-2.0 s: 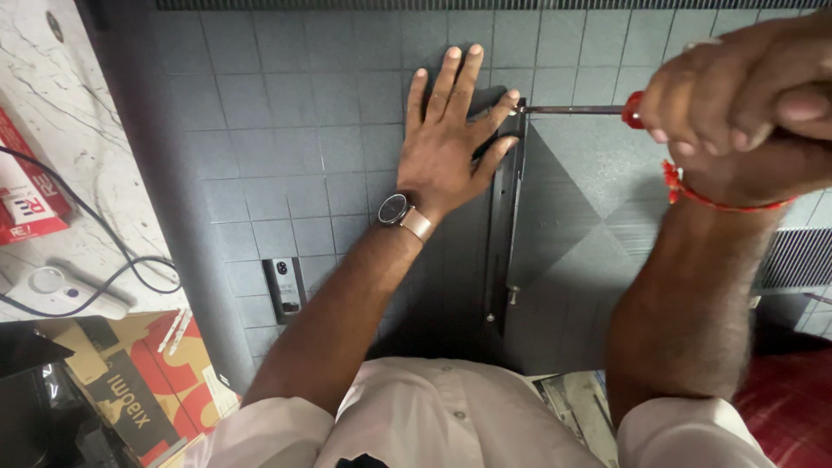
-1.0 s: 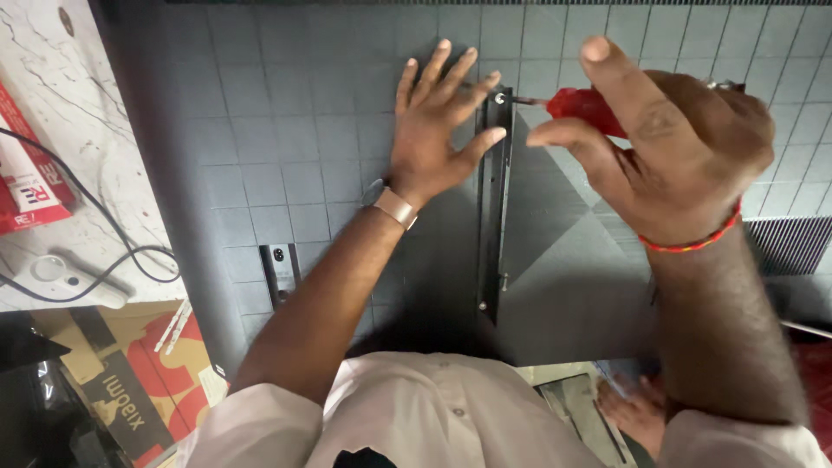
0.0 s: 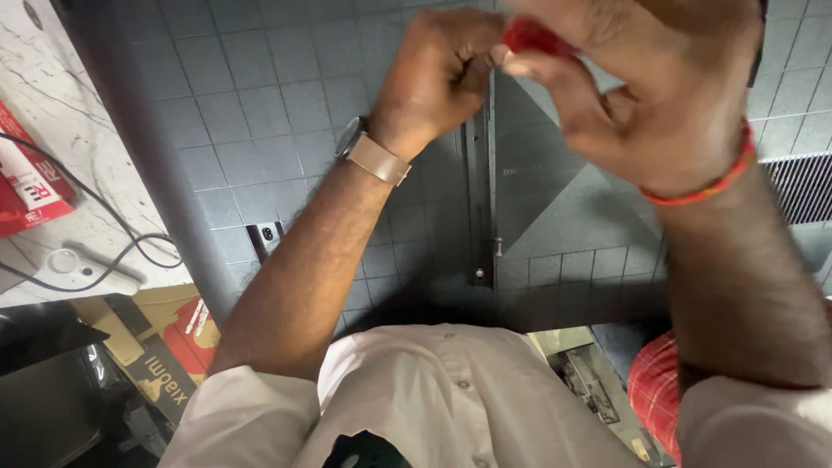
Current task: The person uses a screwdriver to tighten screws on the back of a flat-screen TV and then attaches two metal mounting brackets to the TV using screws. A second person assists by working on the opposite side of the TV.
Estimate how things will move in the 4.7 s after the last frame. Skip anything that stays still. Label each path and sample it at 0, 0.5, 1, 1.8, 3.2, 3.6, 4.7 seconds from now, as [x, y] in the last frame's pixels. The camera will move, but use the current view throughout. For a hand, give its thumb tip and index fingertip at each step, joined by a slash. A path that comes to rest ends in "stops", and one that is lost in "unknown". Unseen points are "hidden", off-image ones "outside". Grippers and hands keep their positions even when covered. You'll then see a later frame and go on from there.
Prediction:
red-handled screwdriver: [530, 36] [505, 52] [504, 66] [501, 97] [471, 53] [470, 60] [496, 49]
left hand: [494, 51]/[499, 54] [486, 58]/[497, 51] [471, 93]/[459, 32] [460, 104]/[445, 37] [462, 104]/[442, 37] [465, 103]/[443, 36] [456, 185]/[443, 132]
right hand: [501, 84]/outside [485, 102]/outside [486, 100]/outside [478, 105]/outside [463, 83]/[460, 3] [468, 72]/[456, 25] outside/[604, 43]

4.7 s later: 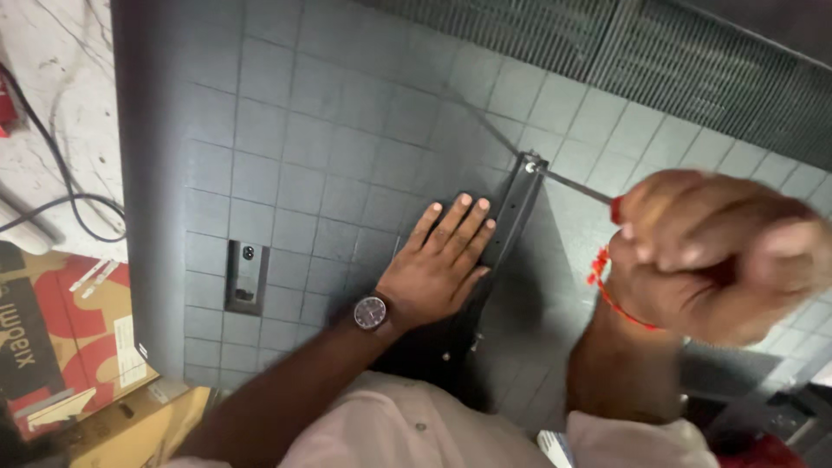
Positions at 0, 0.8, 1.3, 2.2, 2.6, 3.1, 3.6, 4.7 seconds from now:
red-handled screwdriver: [614, 207] [610, 223] [617, 217] [624, 220] [586, 216] [582, 173] [565, 213] [597, 317]
left hand: [483, 272]/[488, 222] [485, 272]/[489, 223] [487, 269]/[491, 221] [488, 270]/[492, 221] [489, 271]/[491, 222] [486, 267]/[491, 218] [482, 262]/[485, 216] [406, 353]/[419, 314]
right hand: [803, 251]/[712, 247] [704, 284]/[680, 293] [692, 235]/[730, 236] [743, 259]/[722, 267] [693, 327]/[681, 322] [667, 297]/[681, 296] [680, 294]/[623, 309] [702, 280]/[680, 286]

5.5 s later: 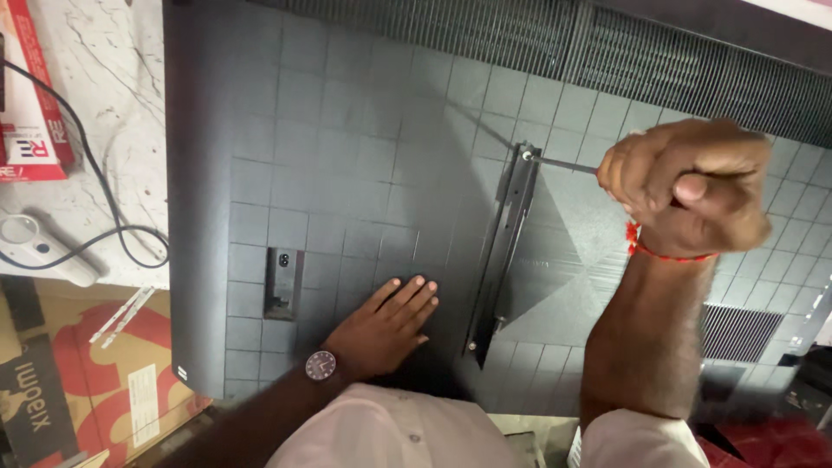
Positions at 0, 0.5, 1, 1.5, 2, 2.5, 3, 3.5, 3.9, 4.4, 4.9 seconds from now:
red-handled screwdriver: [594, 170] [574, 118] [612, 147] [619, 248] [191, 237] outside stops
black power cord: [118, 227] [118, 227] [118, 227] [118, 227] [118, 227] outside outside hidden outside outside outside
left hand: [425, 340]/[434, 297] [428, 334]/[436, 291] [425, 342]/[433, 295] [424, 334]/[422, 281] [226, 281]/[231, 288] [36, 199]/outside outside unknown
right hand: [686, 186]/[657, 208] [675, 181]/[655, 207] [760, 190]/[688, 207] [804, 296]/[692, 285] [352, 241]/[319, 229] [392, 312]/[367, 314] [375, 342]/[352, 338] outside outside [326, 414]/[339, 390] [502, 434]/[497, 433]

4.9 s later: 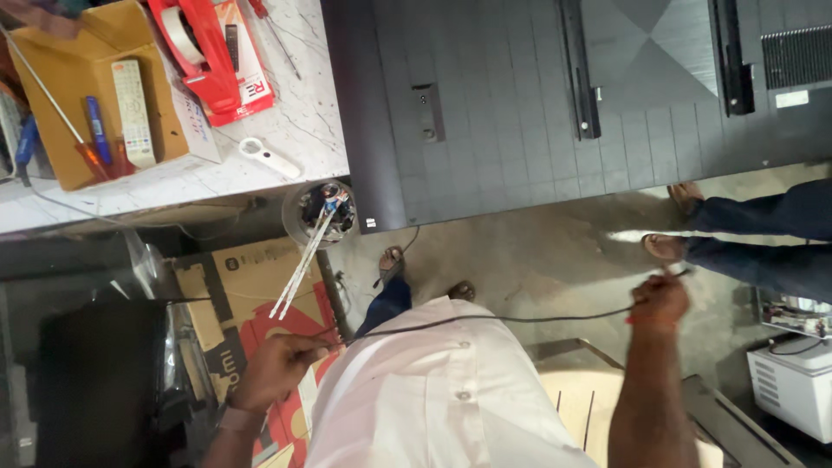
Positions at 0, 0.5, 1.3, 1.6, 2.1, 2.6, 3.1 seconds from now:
black power cord: [487, 317] [466, 296] [423, 279] [427, 276] [433, 275] [452, 282] [438, 297]
left hand: [321, 355]/[330, 346] [334, 346]/[337, 344] [340, 331]/[339, 337] [342, 325]/[340, 333] [347, 313]/[343, 322] [345, 316]/[344, 320] [340, 321]/[341, 321]
right hand: [665, 263]/[661, 261] [581, 172]/[572, 158] [451, 101]/[456, 91] [452, 109]/[457, 95] [445, 109]/[451, 101] [421, 37]/[451, 13] [419, 51]/[454, 20]

